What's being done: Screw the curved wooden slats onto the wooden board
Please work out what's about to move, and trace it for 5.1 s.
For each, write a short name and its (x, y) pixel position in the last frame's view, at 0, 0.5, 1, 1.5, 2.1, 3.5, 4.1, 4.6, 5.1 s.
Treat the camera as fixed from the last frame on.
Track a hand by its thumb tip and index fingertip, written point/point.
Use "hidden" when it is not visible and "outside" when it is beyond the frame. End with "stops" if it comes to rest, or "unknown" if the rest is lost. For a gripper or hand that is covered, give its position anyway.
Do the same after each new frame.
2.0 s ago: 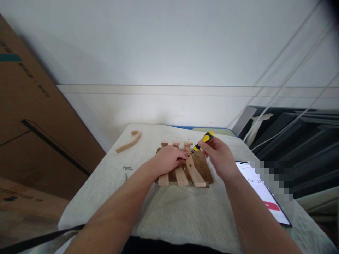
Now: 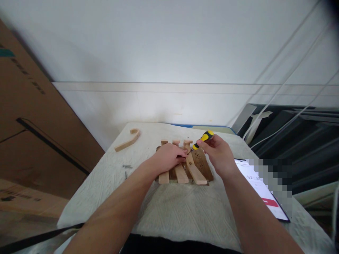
yellow and black screwdriver: (202, 140) (201, 139) (205, 141) (202, 140) (202, 141) (203, 143) (200, 142) (200, 143) (196, 136)
right hand: (197, 139)/(199, 139) (199, 139)/(198, 138) (200, 138)/(203, 139) (198, 139)/(200, 139) (195, 141)/(200, 142) (198, 141)/(197, 141) (199, 139)/(199, 139) (193, 141)/(196, 142) (188, 142)/(196, 153)

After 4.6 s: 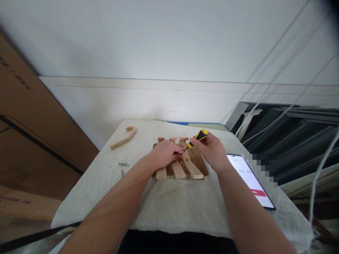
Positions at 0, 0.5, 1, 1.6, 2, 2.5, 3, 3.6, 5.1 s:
yellow and black screwdriver: (196, 139) (192, 132) (192, 132) (191, 130) (200, 147) (197, 154) (206, 155) (231, 137) (227, 131)
small metal screw: (124, 165) (124, 165) (124, 165) hidden hidden hidden (124, 168) (180, 146) (187, 148)
left hand: (182, 157)/(185, 159) (182, 157)/(184, 158) (182, 156)/(184, 157) (161, 140)/(171, 144) (155, 143)/(162, 145) (127, 166)/(130, 161) (126, 170)/(130, 167) (186, 152)/(182, 148) (188, 148)/(186, 154)
right hand: (189, 138)/(192, 139) (185, 139)/(192, 149) (209, 131)/(205, 134) (193, 132)/(189, 132) (189, 138)/(189, 134) (205, 147)/(202, 148) (203, 146)/(203, 147) (205, 137)/(200, 143) (190, 146)/(192, 144)

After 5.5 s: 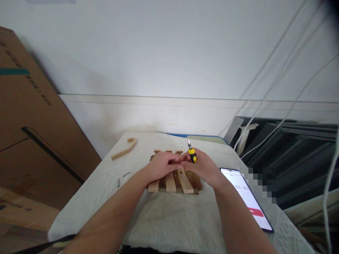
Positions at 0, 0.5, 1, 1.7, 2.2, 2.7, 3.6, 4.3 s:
yellow and black screwdriver: (192, 154) (191, 157) (186, 160) (197, 156) (208, 152) (203, 148) (194, 157) (192, 158)
small metal screw: (179, 164) hidden hidden (181, 169) stops
left hand: (182, 166)/(178, 170) (174, 168)/(182, 172) (176, 172)/(179, 175) (177, 174)/(182, 172) (179, 174)/(182, 173) (181, 172)/(185, 173) (180, 172)/(183, 174) (182, 173)/(183, 175)
right hand: (182, 164)/(185, 161) (184, 167)/(185, 166) (185, 172)/(185, 171) (190, 151)/(189, 145) (202, 145)/(193, 150) (198, 148)/(193, 147) (187, 158)/(188, 163) (185, 158)/(182, 148)

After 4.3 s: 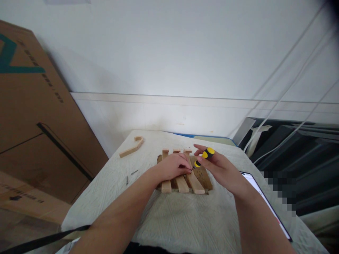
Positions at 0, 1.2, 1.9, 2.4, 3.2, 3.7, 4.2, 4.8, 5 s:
right hand: (197, 157)/(193, 147) (192, 158)/(199, 154) (197, 157)/(193, 151) (194, 159)/(194, 157) (196, 154)/(198, 152) (195, 156)/(196, 152) (196, 155)/(196, 152) (195, 161)/(195, 154) (191, 159)/(199, 156)

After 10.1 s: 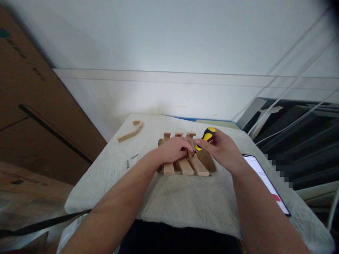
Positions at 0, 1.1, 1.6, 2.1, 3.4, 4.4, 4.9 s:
left hand: (185, 152)/(194, 156) (186, 152)/(194, 156) (185, 152)/(195, 156) (186, 152)/(194, 156) (178, 150)/(193, 155) stops
right hand: (194, 139)/(201, 141) (193, 140)/(206, 144) (202, 142)/(203, 142) (200, 137)/(198, 135) (200, 137)/(204, 136) (199, 138)/(200, 140) (193, 140)/(202, 142)

